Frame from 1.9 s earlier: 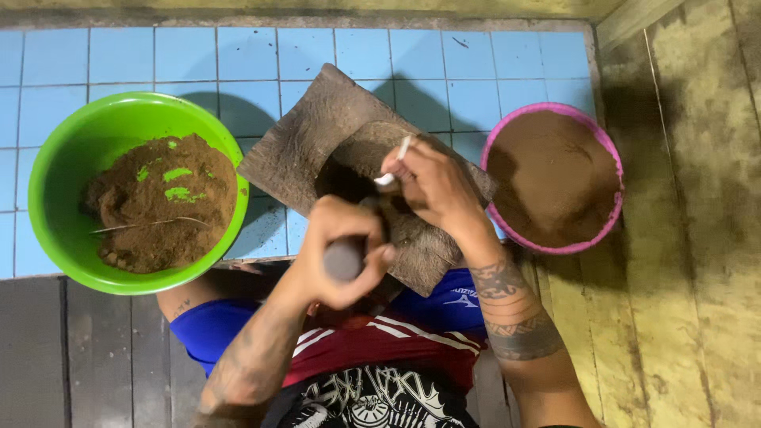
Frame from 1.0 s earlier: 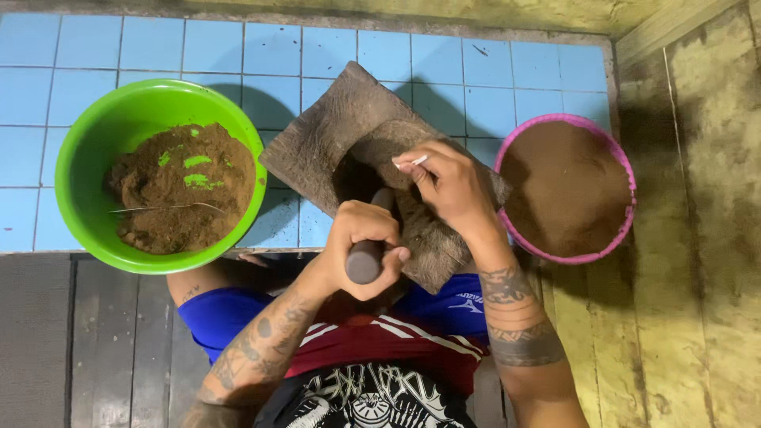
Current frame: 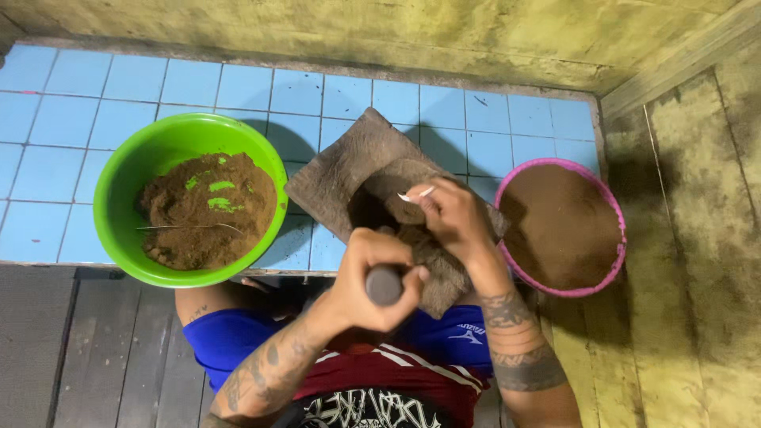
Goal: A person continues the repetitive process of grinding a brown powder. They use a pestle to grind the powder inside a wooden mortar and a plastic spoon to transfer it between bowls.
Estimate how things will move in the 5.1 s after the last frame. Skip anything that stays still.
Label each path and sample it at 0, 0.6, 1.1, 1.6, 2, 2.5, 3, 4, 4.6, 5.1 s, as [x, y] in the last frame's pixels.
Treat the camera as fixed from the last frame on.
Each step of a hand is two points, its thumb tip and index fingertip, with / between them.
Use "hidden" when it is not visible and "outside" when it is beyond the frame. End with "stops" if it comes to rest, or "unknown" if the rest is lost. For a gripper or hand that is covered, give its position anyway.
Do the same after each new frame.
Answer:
dark wooden pestle: [384, 259] [377, 262] [384, 251] [393, 247] [371, 270] [377, 249] [366, 284] [381, 253] stops
white plastic spoon: [416, 195] [405, 210] [409, 205] [408, 201] [405, 211] [420, 191] [410, 206] [400, 206] [395, 209] [413, 185]
left hand: [421, 270]/[400, 289] [407, 264]/[386, 289] [413, 261]/[394, 281] [420, 260]/[400, 281] [410, 287]/[383, 315] [403, 256]/[383, 279] [399, 315]/[371, 348] [399, 269]/[379, 290] stops
right hand: [409, 199]/[405, 200] [405, 216]/[399, 217] [403, 206]/[394, 207] [399, 203]/[397, 204] [399, 204]/[404, 206] [418, 187]/[413, 180] [407, 199]/[408, 215] [407, 201]/[400, 209] [394, 208]/[387, 215] [408, 184]/[405, 192]

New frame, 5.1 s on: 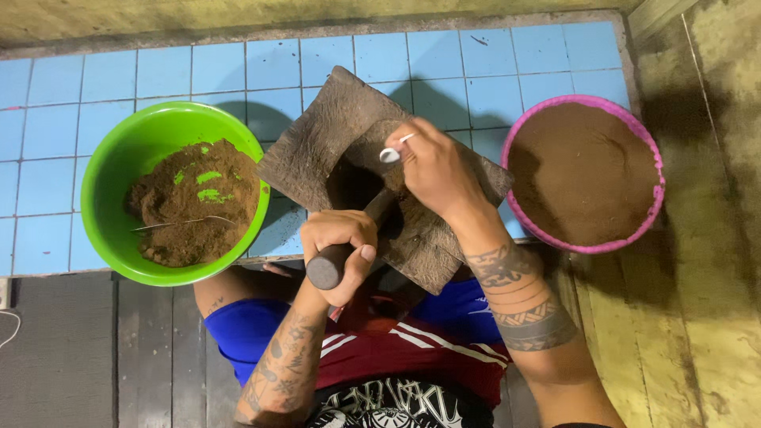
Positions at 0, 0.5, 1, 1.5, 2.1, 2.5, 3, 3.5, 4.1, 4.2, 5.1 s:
dark wooden pestle: [356, 233] [354, 233] [351, 240] [337, 256] [364, 247] [330, 305] [360, 266] [316, 312] [351, 293] [347, 290] [357, 218]
white plastic spoon: [398, 146] [383, 167] [393, 162] [382, 170] [382, 171] [382, 191] [387, 172] [387, 163] [390, 174] [402, 153] [400, 150]
left hand: [375, 244]/[361, 266] [375, 245]/[360, 267] [372, 253]/[358, 276] [353, 262]/[345, 291] [401, 265]/[377, 280] [380, 348]/[340, 364] [387, 290]/[374, 306] [349, 368]/[343, 389] [386, 338]/[360, 350] [382, 329]/[359, 343] [392, 213]/[370, 236]
right hand: [392, 146]/[391, 156] [393, 169]/[396, 183] [386, 155]/[390, 170] [378, 166]/[376, 170] [390, 169]/[375, 166] [390, 187]/[380, 195] [385, 162]/[385, 169] [389, 159]/[383, 163] [398, 165]/[385, 179] [402, 141]/[394, 152] [397, 144]/[395, 143]

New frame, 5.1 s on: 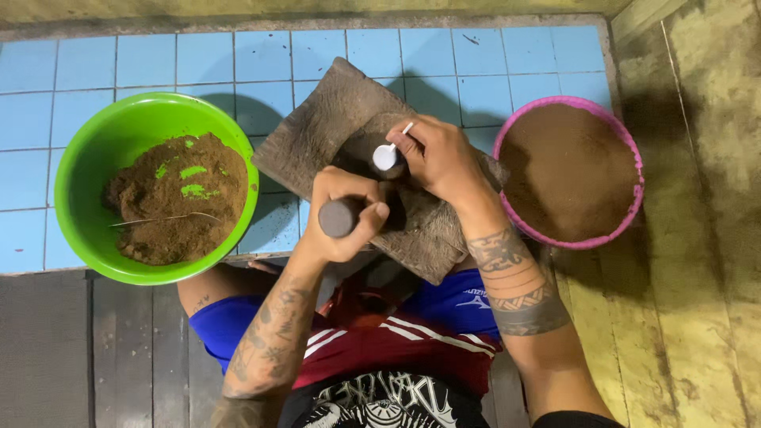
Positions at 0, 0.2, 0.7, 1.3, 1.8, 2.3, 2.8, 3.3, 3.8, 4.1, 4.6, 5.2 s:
dark wooden pestle: [356, 212] [354, 232] [385, 225] [387, 223] [349, 253] [374, 252] [385, 228] [355, 252] [353, 276] [372, 232] [364, 250] [371, 236]
white plastic spoon: [394, 145] [388, 157] [399, 145] [399, 139] [396, 139] [388, 171] [400, 140] [389, 142] [388, 168] [385, 152] [391, 147] [416, 171]
left hand: [391, 207]/[368, 230] [401, 235]/[371, 258] [421, 232]/[401, 246] [418, 228]/[398, 239] [403, 276]/[367, 295] [412, 277]/[391, 299] [417, 247]/[398, 262] [394, 274]/[368, 293] [401, 322]/[372, 352] [403, 245]/[384, 259] [405, 269]/[376, 283] [405, 255]/[388, 272]
right hand: [391, 138]/[389, 138] [385, 150]/[384, 158] [389, 133]/[397, 143] [401, 128]/[396, 135] [397, 134]/[390, 142] [386, 158]/[376, 168] [394, 136]/[390, 139] [393, 131]/[385, 135] [380, 155]/[374, 164] [383, 145]/[378, 148] [392, 140]/[387, 146] [406, 158]/[418, 166]

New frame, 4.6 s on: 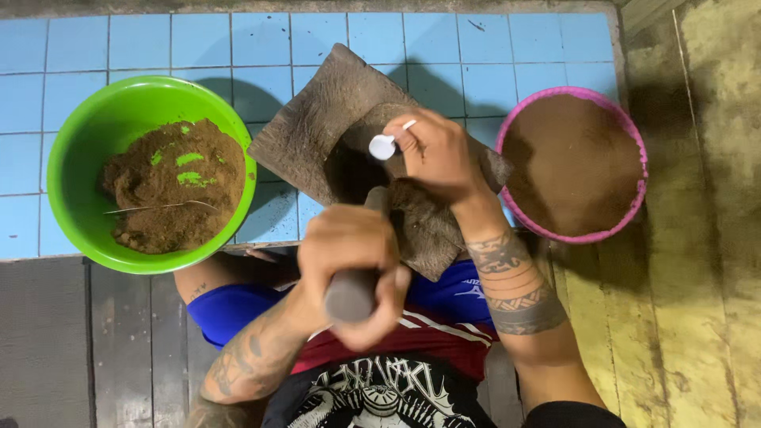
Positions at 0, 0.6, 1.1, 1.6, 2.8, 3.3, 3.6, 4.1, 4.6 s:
dark wooden pestle: [364, 247] [371, 231] [372, 225] [361, 214] [320, 160] stops
white plastic spoon: [392, 138] [418, 163] [409, 164] [399, 151] [436, 139] [436, 141] [438, 138] [441, 135] [435, 141]
left hand: [406, 267]/[376, 281] [406, 250]/[388, 267] [409, 246]/[387, 265] [390, 235]/[372, 249] [302, 114]/[299, 145] stops
right hand: [394, 130]/[389, 136] [408, 150]/[420, 158] [405, 157]/[407, 161] [400, 150]/[389, 144] [465, 128]/[461, 118] [470, 129]/[467, 120] [471, 126]/[469, 118] [475, 128]/[473, 118] [461, 128]/[459, 123]

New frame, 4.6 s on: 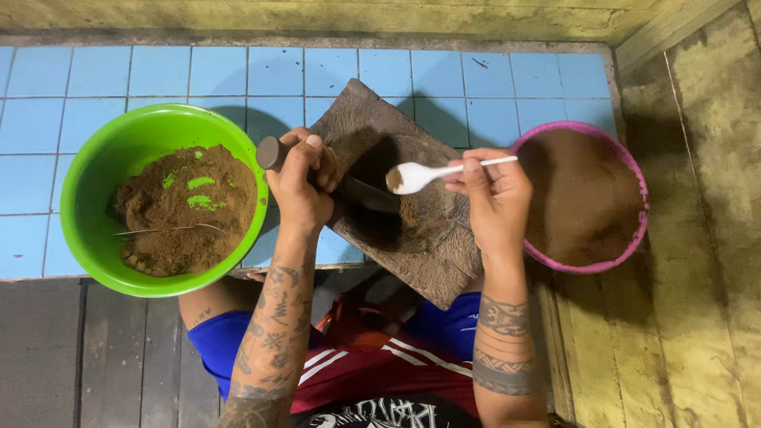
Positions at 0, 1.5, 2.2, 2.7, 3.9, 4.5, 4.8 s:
white plastic spoon: [446, 171] [393, 209] [427, 189] [420, 192] [420, 164] [440, 191] [436, 191]
left hand: [320, 141]/[314, 167] [318, 147]/[315, 173] [318, 147]/[313, 171] [320, 143]/[316, 167] [328, 167]/[318, 187] [316, 142]/[324, 167] [307, 158]/[328, 139]
right hand: [472, 160]/[469, 154] [400, 226]/[392, 218] [427, 185]/[424, 177] [415, 186]/[421, 182] [439, 149]/[441, 145] [460, 186]/[466, 186] [450, 192]/[457, 192]

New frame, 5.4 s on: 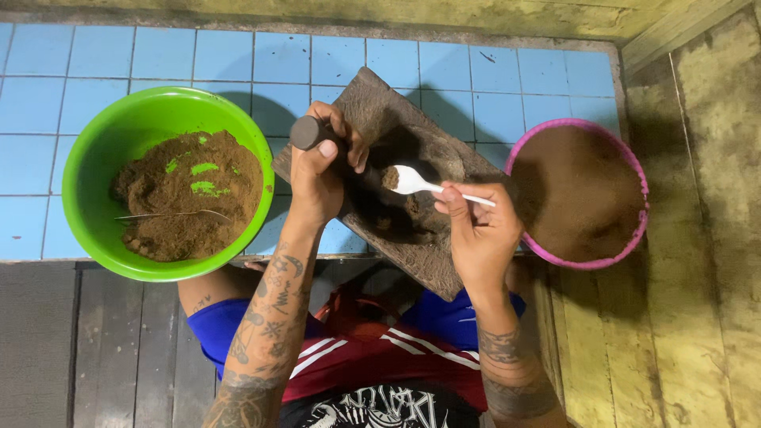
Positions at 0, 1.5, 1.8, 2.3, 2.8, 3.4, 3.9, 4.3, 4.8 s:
dark wooden pestle: [340, 166] [381, 218] [368, 190] [363, 232] [363, 249] [369, 211] [371, 218] [317, 279] [384, 223]
white plastic spoon: [434, 188] [443, 171] [441, 169] [436, 162] [409, 185] [423, 172] [437, 159] [407, 183] [440, 167]
left hand: [332, 148]/[338, 134] [427, 214]/[391, 247] [395, 167]/[377, 197] [403, 246]/[372, 268] [399, 279]/[368, 310] [397, 201]/[375, 229] [400, 222]/[388, 237] [340, 346]/[345, 340] [415, 222]/[388, 244]
right hand: [451, 190]/[456, 187] [451, 155]/[450, 155] [449, 159]/[440, 156] [445, 160]/[436, 158] [416, 177]/[410, 177] [442, 178]/[423, 175] [446, 156]/[440, 157] [426, 194]/[404, 182] [448, 161]/[437, 165]

